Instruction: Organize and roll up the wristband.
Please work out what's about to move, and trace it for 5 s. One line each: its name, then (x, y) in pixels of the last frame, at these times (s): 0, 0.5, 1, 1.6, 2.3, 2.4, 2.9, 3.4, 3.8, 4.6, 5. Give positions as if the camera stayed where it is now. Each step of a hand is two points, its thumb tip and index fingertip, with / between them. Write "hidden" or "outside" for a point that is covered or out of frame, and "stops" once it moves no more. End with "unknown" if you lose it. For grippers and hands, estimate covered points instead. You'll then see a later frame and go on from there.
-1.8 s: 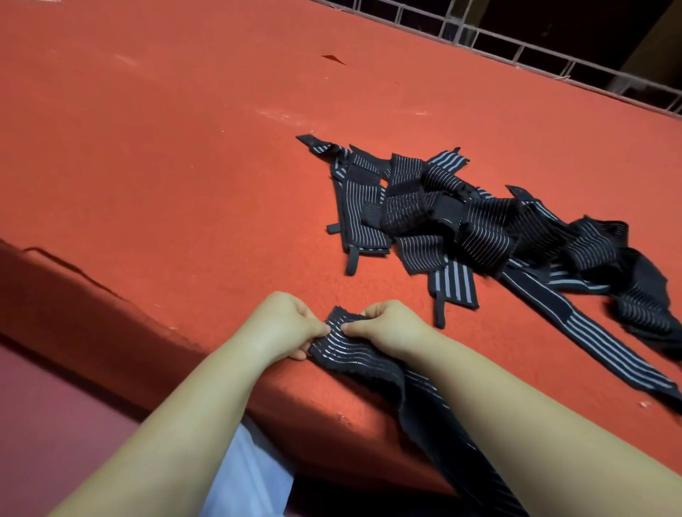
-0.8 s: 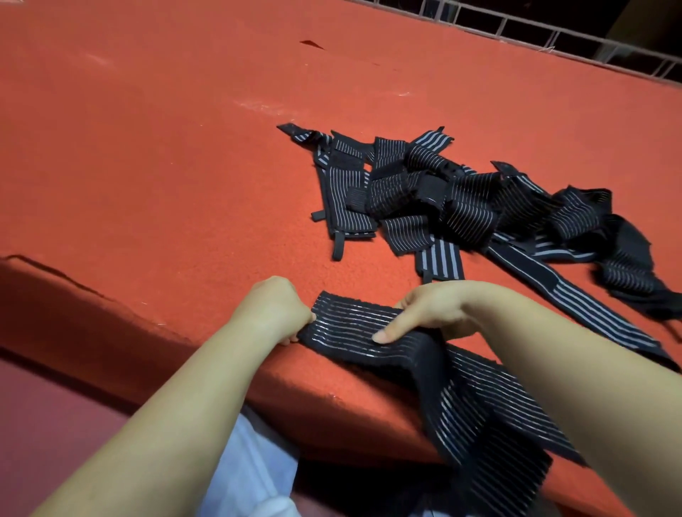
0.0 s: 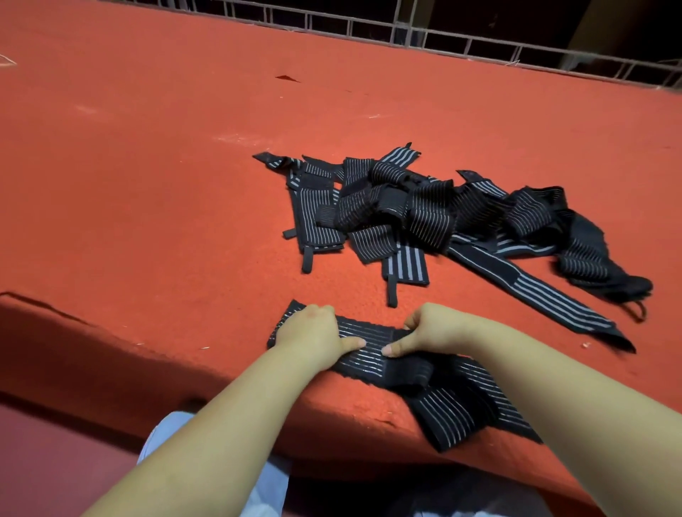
black striped wristband with velcro patch: (407, 371) (408, 363) (437, 368) (400, 362) (425, 333) (459, 313) (540, 222) (532, 194) (533, 213) (556, 206) (547, 199)
left hand: (362, 338)/(327, 327) (374, 336)/(363, 326) (460, 377)/(426, 358) (315, 321)/(283, 300) (427, 226)/(430, 215) (461, 183)/(467, 162) (559, 61)/(581, 40) outside (571, 69)/(628, 31) (600, 99)/(613, 37) (571, 100)/(617, 70)
right hand: (380, 352)/(406, 351) (462, 373)/(497, 367) (523, 386)/(538, 368) (412, 348)/(417, 338) (410, 242)/(415, 223) (443, 195)/(441, 188) (594, 30)/(594, 44) outside outside/(583, 69) (610, 76)/(617, 40) (653, 38)/(568, 118)

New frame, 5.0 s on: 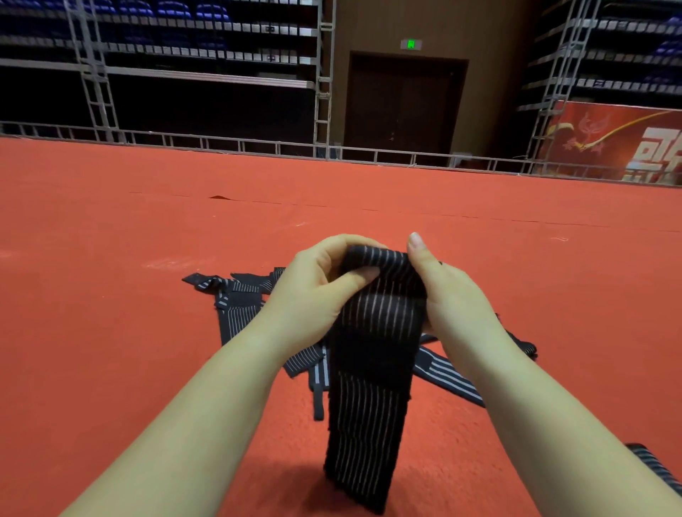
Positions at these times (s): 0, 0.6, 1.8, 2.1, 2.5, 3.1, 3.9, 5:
black striped wristband with velcro patch: (375, 336) (375, 329) (368, 324) (381, 326) (375, 320) (371, 315) (389, 325) (396, 321)
left hand: (375, 267)/(389, 253) (368, 250)/(383, 249) (368, 252)/(382, 282) (386, 269)/(377, 275) (381, 248)/(385, 274) (375, 248)/(384, 288) (406, 271)/(382, 289) (409, 298)/(387, 285)
right hand: (404, 234)/(377, 277) (389, 255)/(386, 231) (377, 273)/(383, 247) (404, 243)/(369, 265) (393, 264)/(393, 277) (382, 271)/(392, 287) (402, 270)/(393, 299) (409, 261)/(383, 310)

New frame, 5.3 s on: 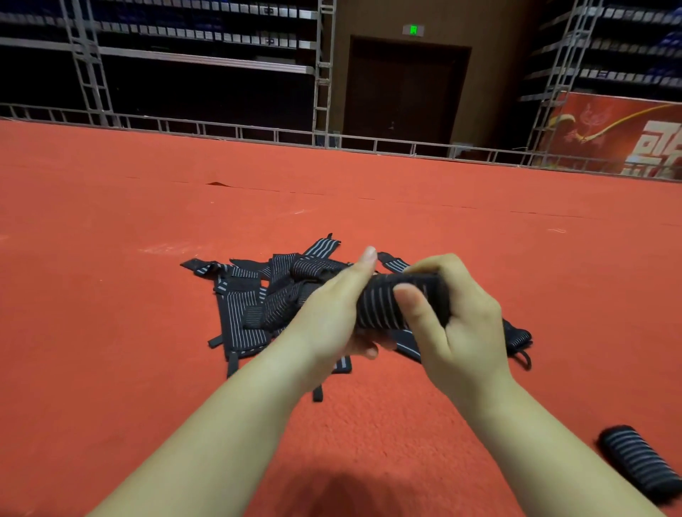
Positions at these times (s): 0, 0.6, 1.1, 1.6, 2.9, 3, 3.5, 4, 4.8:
black striped wristband with velcro patch: (392, 301) (407, 319) (499, 347) (618, 452) (601, 448) stops
black striped wristband with velcro end: hidden hidden (342, 308) (342, 308) (342, 308) (342, 308) (344, 306) (364, 317) (367, 329)
left hand: (381, 247)/(399, 286) (401, 328)/(418, 305) (497, 338)/(492, 338) (616, 449)/(617, 452) (344, 332)/(335, 322) (334, 324)/(323, 313) (338, 308)/(346, 314) (301, 291)/(299, 285) (346, 310)/(364, 327)
right hand: (403, 276)/(405, 287) (408, 278)/(366, 298) (505, 332)/(491, 346) (620, 441)/(627, 446) (372, 344)/(376, 332) (359, 331)/(368, 315) (362, 313)/(360, 318) (414, 326)/(412, 330) (368, 298)/(361, 293)

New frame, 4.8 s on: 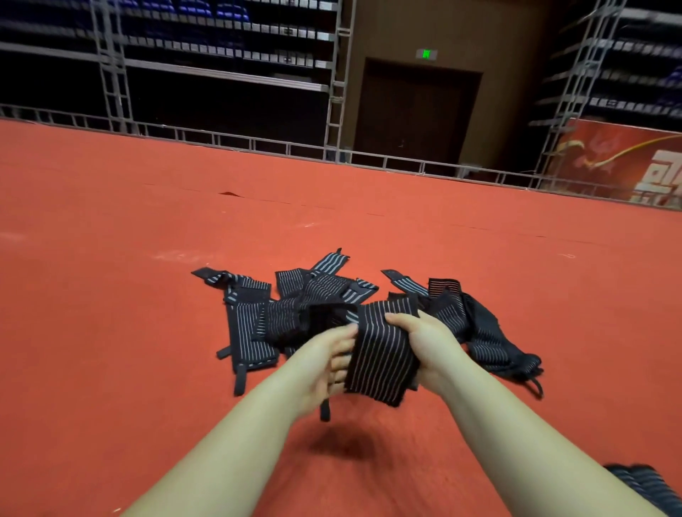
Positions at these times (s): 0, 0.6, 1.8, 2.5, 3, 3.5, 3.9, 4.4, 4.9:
black striped wristband with velcro end: (382, 350) (482, 352) (543, 370) (388, 401) (339, 478) (364, 488) (347, 488) stops
black striped wristband with velcro patch: hidden (331, 325) (337, 354) (337, 354) (337, 354) (337, 354) (337, 354) (339, 346) (350, 341)
black striped wristband with center patch: hidden (386, 359) (410, 352) (410, 346) stops
left hand: (362, 329)/(378, 347) (346, 354)/(348, 355) (410, 356)/(387, 355) (315, 406)/(318, 414) (227, 451)/(218, 423) (365, 489)/(335, 448) (379, 431)/(360, 405) (331, 368)/(330, 372) (343, 346)/(356, 336)
right hand: (384, 318)/(377, 313) (495, 326)/(498, 323) (531, 362)/(530, 346) (426, 402)/(418, 394) (380, 459)/(402, 451) (475, 491)/(483, 466) (434, 449)/(442, 438) (363, 400)/(368, 378) (374, 307)/(332, 325)

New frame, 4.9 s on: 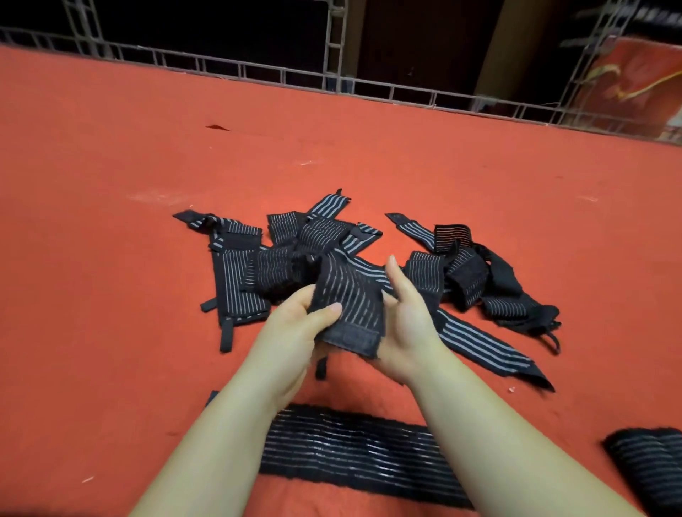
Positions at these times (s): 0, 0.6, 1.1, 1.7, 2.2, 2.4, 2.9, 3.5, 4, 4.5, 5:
black striped wristband with velcro patch: (347, 302) (369, 358) (348, 407) (372, 415) (298, 470) (290, 467) (285, 463) (316, 468) (330, 458) (359, 455) (337, 458)
left hand: (340, 305)/(356, 293) (288, 325)/(299, 323) (323, 347)/(328, 312) (338, 377)/(330, 412) (210, 415)/(197, 446) (208, 419)/(194, 445) (200, 425)/(186, 439) (204, 417)/(219, 385) (255, 412)/(267, 392) (365, 450)/(338, 434) (240, 405)/(221, 389)
right hand: (379, 258)/(327, 278) (429, 324)/(434, 317) (367, 398)/(381, 379) (381, 361)/(385, 376) (249, 398)/(267, 408) (248, 400)/(263, 410) (240, 399)/(262, 411) (303, 464)/(325, 437) (369, 447)/(399, 429) (472, 452)/(499, 443) (375, 437)/(382, 418)

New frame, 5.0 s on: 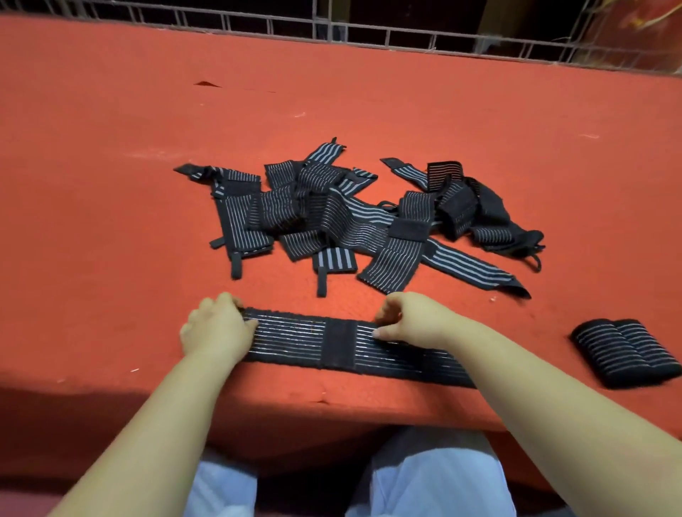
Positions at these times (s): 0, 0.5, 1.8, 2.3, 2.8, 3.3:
black striped wristband with velcro patch: (339, 344) (335, 291) (407, 198) (404, 212) (414, 201) (437, 201)
left hand: (255, 315)/(238, 305) (302, 228)/(287, 224) (397, 172)/(418, 124) (416, 180)/(428, 157) (428, 129)/(426, 138) (472, 152)/(469, 125)
right hand: (372, 334)/(378, 321) (302, 221)/(305, 214) (410, 135)/(418, 117) (429, 125)/(399, 151) (469, 124)/(426, 123) (442, 147)/(415, 152)

